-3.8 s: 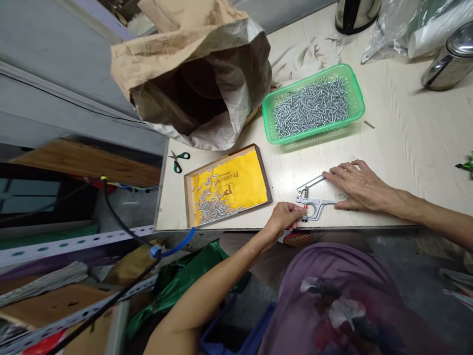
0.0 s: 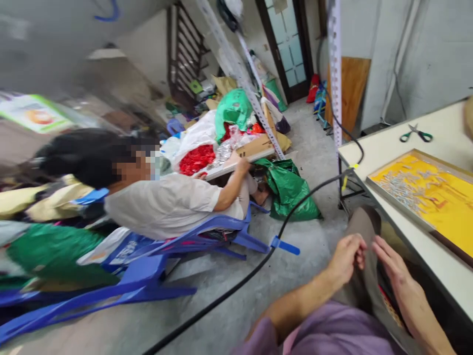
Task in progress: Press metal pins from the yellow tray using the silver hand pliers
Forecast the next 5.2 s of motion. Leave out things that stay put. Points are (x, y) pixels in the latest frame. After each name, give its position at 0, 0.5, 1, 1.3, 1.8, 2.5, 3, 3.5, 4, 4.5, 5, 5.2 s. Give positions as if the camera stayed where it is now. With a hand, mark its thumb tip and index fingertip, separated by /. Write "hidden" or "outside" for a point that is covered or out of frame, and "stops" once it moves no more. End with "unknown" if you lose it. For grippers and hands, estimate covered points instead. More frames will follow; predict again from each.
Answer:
left hand: (362, 229)/(362, 247) (328, 220)/(358, 216) unknown
right hand: (393, 269)/(365, 245) (399, 222)/(356, 214) (347, 218)/(339, 202) (306, 222)/(307, 197) outside (408, 214)/(378, 193) (410, 217)/(389, 217) unknown

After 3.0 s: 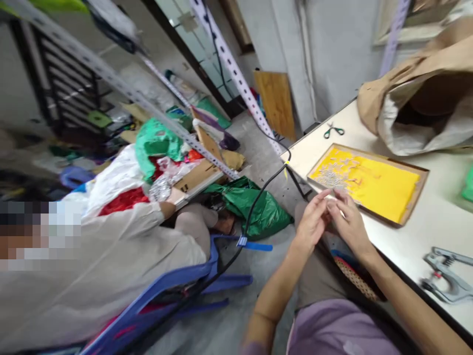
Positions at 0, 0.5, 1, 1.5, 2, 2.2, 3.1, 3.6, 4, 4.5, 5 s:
silver hand pliers: (449, 273) (449, 273) (440, 280) (446, 264) (454, 263) (450, 261) (455, 284) (450, 283) (452, 284) (457, 285) (448, 282)
small metal pin: hidden hidden (387, 211) (413, 263) (409, 263) (396, 261) (431, 278) (428, 277) (428, 279) (428, 283) (424, 280)
left hand: (330, 197)/(330, 192) (352, 183)/(353, 191) (387, 210)/(384, 212) (421, 268)/(404, 263) (418, 267)/(401, 261) (407, 266)/(392, 261) (434, 279)/(426, 281) (429, 278)/(421, 280) (430, 282)/(419, 282) (434, 288)/(417, 286) (433, 288)/(413, 286)
right hand: (332, 208)/(324, 211) outside outside (426, 279)/(423, 285) (432, 277)/(416, 274) (425, 274)/(416, 274) outside outside outside outside outside

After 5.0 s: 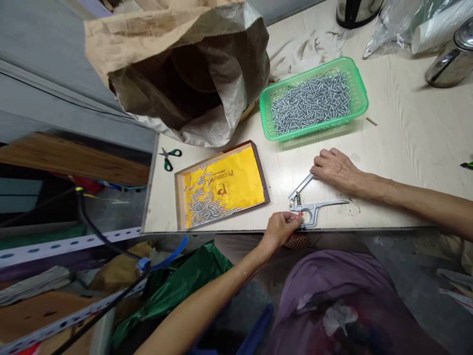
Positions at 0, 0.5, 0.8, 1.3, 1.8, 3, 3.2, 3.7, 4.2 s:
silver hand pliers: (310, 202) (307, 203) (308, 205) (326, 198) (327, 193) (298, 207) (298, 207) (305, 200) (307, 198)
small metal pin: hidden hidden hidden hidden hidden hidden hidden (269, 202) (297, 209)
left hand: (305, 217)/(300, 225) (304, 217)/(300, 224) (300, 215)/(298, 220) (326, 205)/(325, 178) (326, 195)/(324, 187) (207, 188)/(212, 190) (207, 191)/(213, 191) (266, 202)/(266, 204) (303, 207)/(295, 214)
right hand: (313, 174)/(315, 176) (324, 206)/(310, 180) (324, 204)/(310, 185) (333, 205)/(326, 184) (329, 194)/(330, 186) (283, 154)/(274, 149) (309, 137)/(294, 110) (331, 203)/(325, 200) (337, 202)/(331, 206)

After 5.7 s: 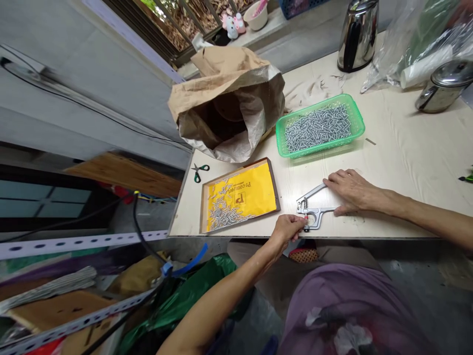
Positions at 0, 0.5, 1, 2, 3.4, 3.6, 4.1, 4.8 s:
silver hand pliers: (315, 206) (319, 204) (328, 205) (313, 198) (313, 193) (313, 207) (312, 196) (313, 204)
left hand: (310, 219)/(305, 225) (317, 215)/(314, 203) (330, 213)/(325, 202) (356, 230)/(350, 205) (302, 236)/(306, 235) (306, 237)/(309, 236) (310, 239)/(311, 238) (291, 218)/(294, 219)
right hand: (333, 210)/(325, 187) (331, 207)/(330, 197) (339, 209)/(337, 202) (323, 186)/(321, 190) (300, 206)/(304, 210) (309, 185)/(309, 188) (301, 204)/(303, 209) (310, 141)/(302, 134)

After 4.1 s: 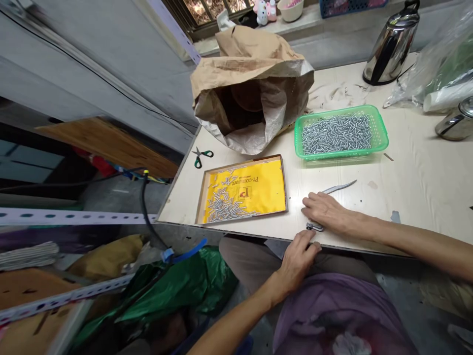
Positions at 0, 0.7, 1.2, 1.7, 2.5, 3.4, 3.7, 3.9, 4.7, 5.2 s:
silver hand pliers: (324, 202) (324, 211) (324, 211) (325, 209) (323, 212) (323, 213) (323, 214) (331, 212) (340, 202) (324, 205)
small metal pin: hidden (301, 222) (313, 218) (314, 218) (313, 224) (313, 225) (313, 226) hidden hidden hidden
left hand: (318, 246)/(319, 246) (300, 221)/(301, 223) (317, 215)/(311, 221) (318, 216)/(312, 224) (317, 223)/(312, 229) (315, 226)/(313, 230) (311, 223)/(309, 227) (332, 221)/(330, 207) (341, 201)/(339, 199) (367, 232)/(364, 212)
right hand: (311, 209)/(312, 214) (338, 146)/(329, 138) (349, 219)/(345, 225) (356, 214)/(350, 224) (341, 218)/(336, 192) (339, 219)/(334, 192) (341, 216)/(338, 200) (342, 217)/(339, 201) (344, 198)/(346, 199) (340, 178)/(340, 179)

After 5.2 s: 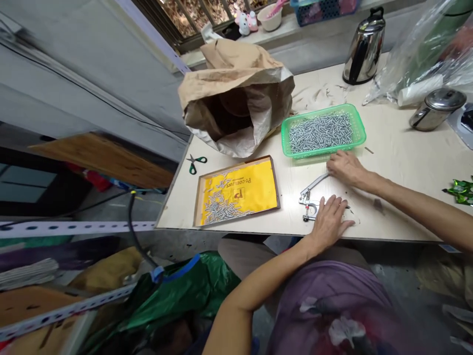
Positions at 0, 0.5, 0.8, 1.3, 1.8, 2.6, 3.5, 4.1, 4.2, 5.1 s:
silver hand pliers: (313, 199) (313, 185) (312, 187) (314, 200) (315, 199) (316, 200) (314, 201) (331, 197) (331, 198) (310, 202)
left hand: (352, 220)/(349, 202) (262, 199)/(267, 196) (226, 180)/(232, 180) (224, 176)/(227, 180) (306, 205)/(301, 213) (309, 212)/(303, 216) (308, 208)/(303, 211) (330, 206)/(332, 190) (332, 203)/(332, 195) (358, 229)/(352, 209)
right hand: (325, 173)/(325, 174) (295, 203)/(300, 208) (294, 202)/(298, 211) (323, 141)/(315, 137) (338, 203)/(337, 208) (341, 204)/(339, 210) (331, 202)/(320, 185) (335, 202)/(333, 191) (337, 197)/(334, 197) (316, 188)/(313, 190)

